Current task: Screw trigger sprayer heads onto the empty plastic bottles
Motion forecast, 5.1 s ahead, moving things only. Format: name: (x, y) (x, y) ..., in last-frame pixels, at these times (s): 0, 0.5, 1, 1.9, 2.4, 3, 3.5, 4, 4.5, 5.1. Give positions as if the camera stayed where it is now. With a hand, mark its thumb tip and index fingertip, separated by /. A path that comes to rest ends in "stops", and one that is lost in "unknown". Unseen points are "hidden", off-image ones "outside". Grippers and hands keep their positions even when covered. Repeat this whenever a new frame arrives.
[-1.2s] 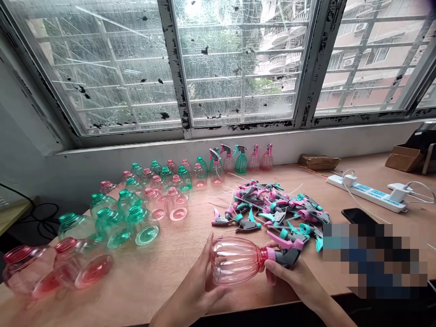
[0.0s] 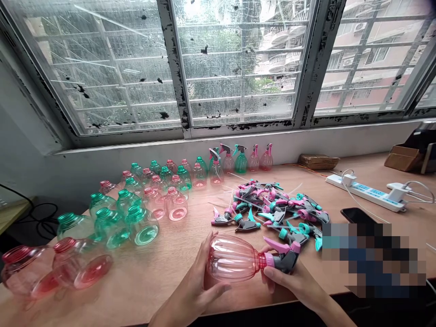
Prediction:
right hand: (265, 267)/(259, 259) (265, 268)/(259, 264) (263, 272)/(260, 261) (261, 270)/(264, 273) (262, 269)/(266, 276) (261, 266)/(265, 276) (262, 264)/(264, 262) (261, 263)/(265, 267) (262, 260)/(263, 263) (263, 264)/(267, 279)

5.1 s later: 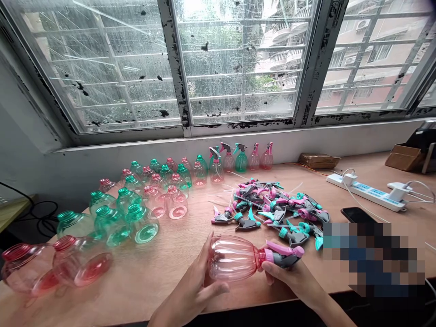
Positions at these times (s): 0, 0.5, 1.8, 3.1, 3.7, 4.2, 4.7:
right hand: (262, 263)/(266, 277) (262, 261)/(265, 271) (262, 261)/(264, 270) (264, 256)/(267, 266) (261, 261)/(270, 273) (261, 259)/(265, 263) (261, 261)/(263, 272)

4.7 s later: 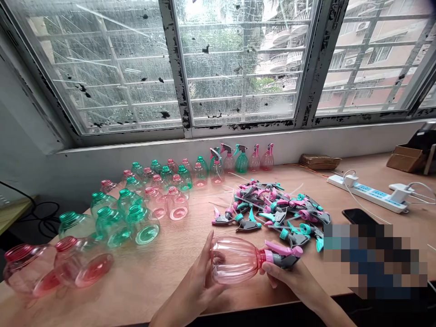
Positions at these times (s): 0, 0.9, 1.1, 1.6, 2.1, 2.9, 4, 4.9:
right hand: (262, 263)/(264, 274) (262, 262)/(269, 280) (263, 262)/(268, 281) (265, 261)/(262, 264) (265, 260)/(262, 258) (263, 263)/(263, 269) (263, 265)/(269, 280) (260, 267)/(266, 274)

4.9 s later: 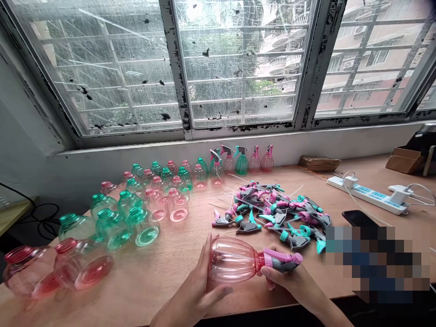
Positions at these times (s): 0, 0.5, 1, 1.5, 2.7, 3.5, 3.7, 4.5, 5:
left hand: (227, 284)/(209, 234) (226, 284)/(209, 234) (224, 281)/(211, 235) (223, 278)/(212, 235) (227, 284)/(212, 234) (227, 285)/(210, 234) (229, 291)/(209, 234) (228, 287)/(211, 234) (219, 281)/(215, 237)
right hand: (260, 269)/(267, 276) (262, 267)/(263, 272) (262, 266)/(263, 274) (262, 266)/(263, 274) (260, 270)/(265, 273) (260, 270)/(268, 278) (260, 270)/(263, 267) (262, 265)/(268, 281) (267, 259)/(270, 274)

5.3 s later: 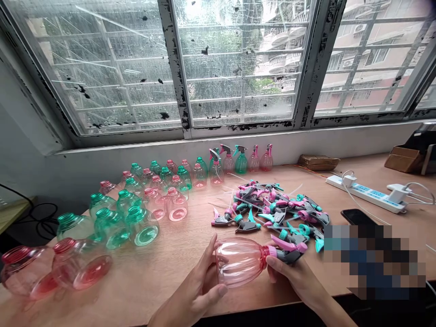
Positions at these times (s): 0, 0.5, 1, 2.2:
pink and grey trigger sprayer head: (287, 253) (286, 254) (287, 251) (284, 272)
left hand: (222, 286)/(214, 236) (226, 286)/(221, 244) (225, 287)/(219, 239) (222, 292)/(213, 235)
right hand: (267, 255)/(265, 259) (268, 256)/(270, 267) (268, 253)/(270, 263) (262, 274)/(261, 263)

